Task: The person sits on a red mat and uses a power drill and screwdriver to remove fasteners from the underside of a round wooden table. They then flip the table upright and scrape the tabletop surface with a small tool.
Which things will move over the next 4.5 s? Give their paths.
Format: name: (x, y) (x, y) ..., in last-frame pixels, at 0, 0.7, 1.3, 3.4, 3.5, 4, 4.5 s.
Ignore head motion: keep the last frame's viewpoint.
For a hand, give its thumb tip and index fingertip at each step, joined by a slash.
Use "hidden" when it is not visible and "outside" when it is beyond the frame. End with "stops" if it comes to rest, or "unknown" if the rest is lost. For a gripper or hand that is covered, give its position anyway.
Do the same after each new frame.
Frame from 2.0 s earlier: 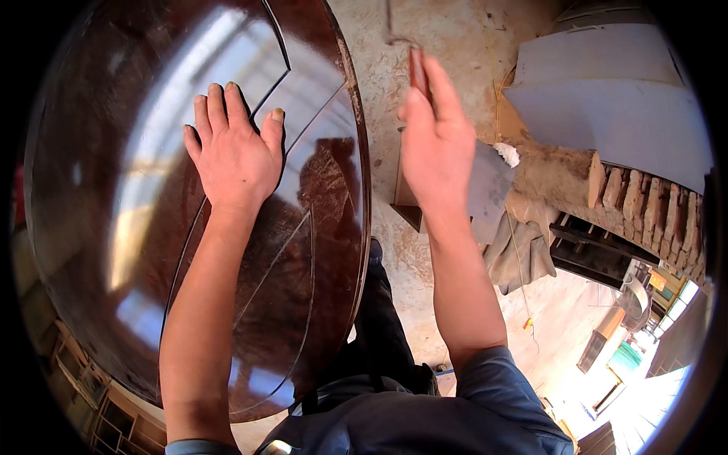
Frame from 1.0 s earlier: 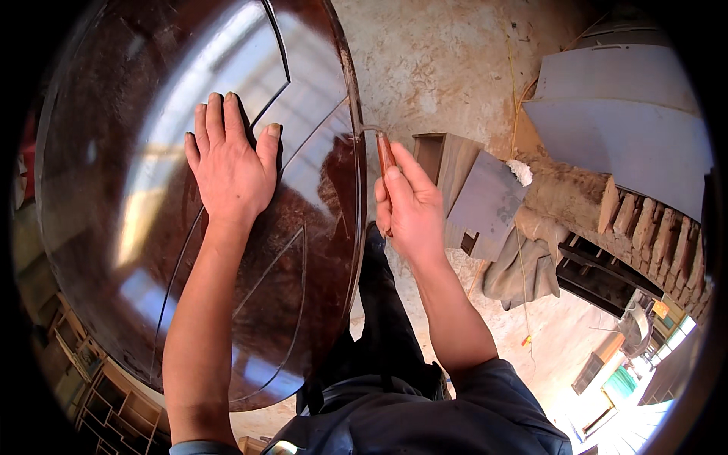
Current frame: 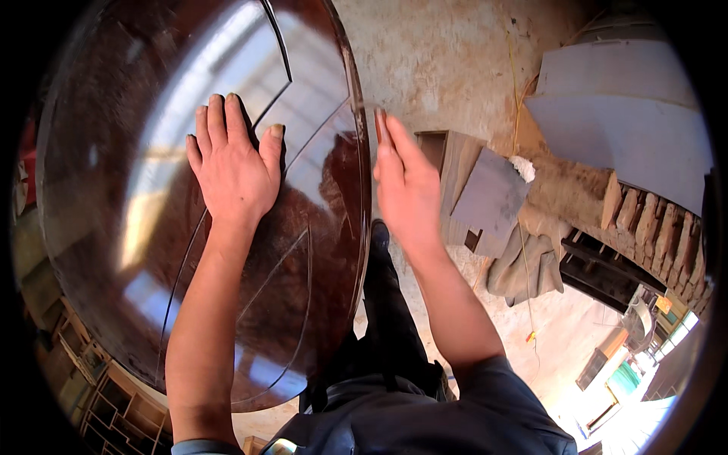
small metal scraper with red-brown wooden handle: (380, 117) (378, 81) (403, 108) (378, 140) (380, 145) (372, 107) (372, 94)
right hand: (383, 148)/(389, 119) (381, 123)/(389, 85) (403, 142)/(407, 118) (386, 173)/(380, 150) (386, 171)/(381, 149) (375, 135)/(376, 116) (376, 125)/(378, 105)

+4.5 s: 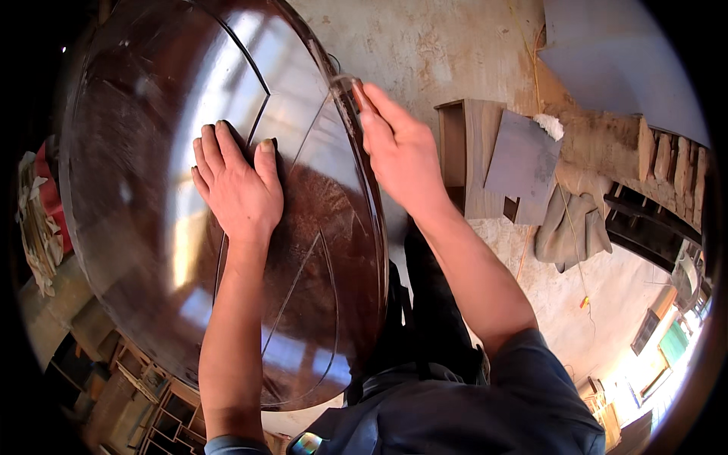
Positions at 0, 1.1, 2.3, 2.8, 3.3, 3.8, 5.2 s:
small metal scraper with red-brown wooden handle: (358, 89) (409, 98) (372, 158) (378, 120) (350, 111) (398, 93) (367, 101)
right hand: (369, 120)/(370, 97) (410, 150)/(415, 109) (381, 205)/(383, 159) (388, 173)/(393, 129) (364, 166)/(364, 115) (407, 146)/(404, 114) (385, 140)/(379, 116)

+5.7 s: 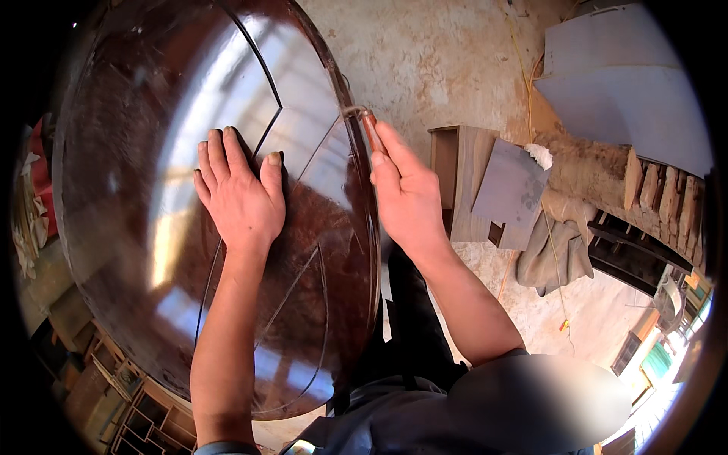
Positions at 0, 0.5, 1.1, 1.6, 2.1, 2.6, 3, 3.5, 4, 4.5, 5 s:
small metal scraper with red-brown wooden handle: (369, 119) (364, 119) (380, 148) (437, 87) (435, 231) (475, 253) (472, 269) (408, 254) (388, 247) (381, 241) (385, 233)
left hand: (267, 154)/(225, 130) (266, 153)/(224, 128) (267, 155)/(225, 131) (271, 155)/(225, 131) (268, 164)/(223, 136) (324, 130)/(329, 92) (302, 76)/(288, 48) (290, 75)/(266, 49) (295, 77)/(270, 49) (301, 80)/(273, 49) (305, 78)/(276, 50)
right hand: (378, 160)/(378, 130) (373, 161)/(373, 125) (389, 198)/(393, 159) (422, 147)/(436, 109) (427, 244)/(430, 252) (467, 265)/(467, 273) (458, 277)/(461, 285) (391, 263)/(376, 261) (372, 253)/(351, 251) (368, 251)/(351, 253) (373, 241)/(371, 262)

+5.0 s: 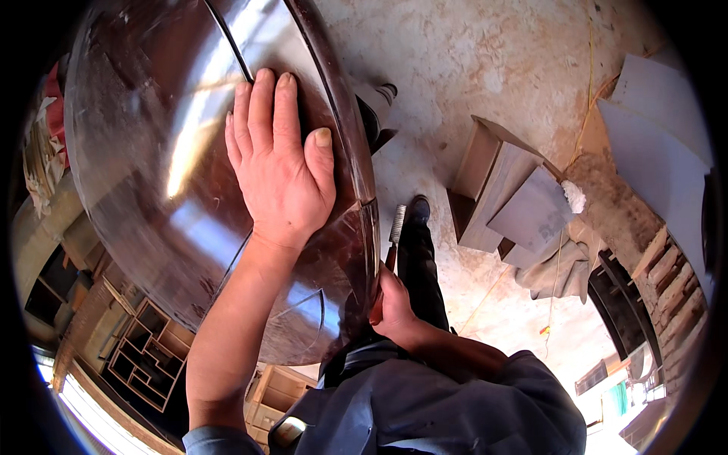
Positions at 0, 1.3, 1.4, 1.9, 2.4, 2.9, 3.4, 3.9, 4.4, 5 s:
small metal scraper with red-brown wooden handle: (391, 256) (392, 252) (392, 252) (401, 261) (405, 266) (413, 256) (486, 304) (412, 298) (403, 294) (387, 322)
left hand: (323, 128)/(287, 78) (312, 129)/(286, 81) (311, 129)/(286, 81) (315, 126)/(287, 78) (323, 122)/(293, 77) (322, 104)/(293, 62) (324, 329)/(298, 316) (258, 342)/(262, 334) (259, 337)/(265, 327) (227, 333)/(229, 324)
right hand: (378, 260)/(371, 282) (382, 254)/(366, 261) (381, 256)/(367, 264) (389, 266)/(366, 264) (394, 270)/(373, 261) (399, 262)/(385, 247) (474, 297)/(473, 296) (404, 292)/(394, 284) (388, 296)/(394, 272) (381, 319)/(375, 306)

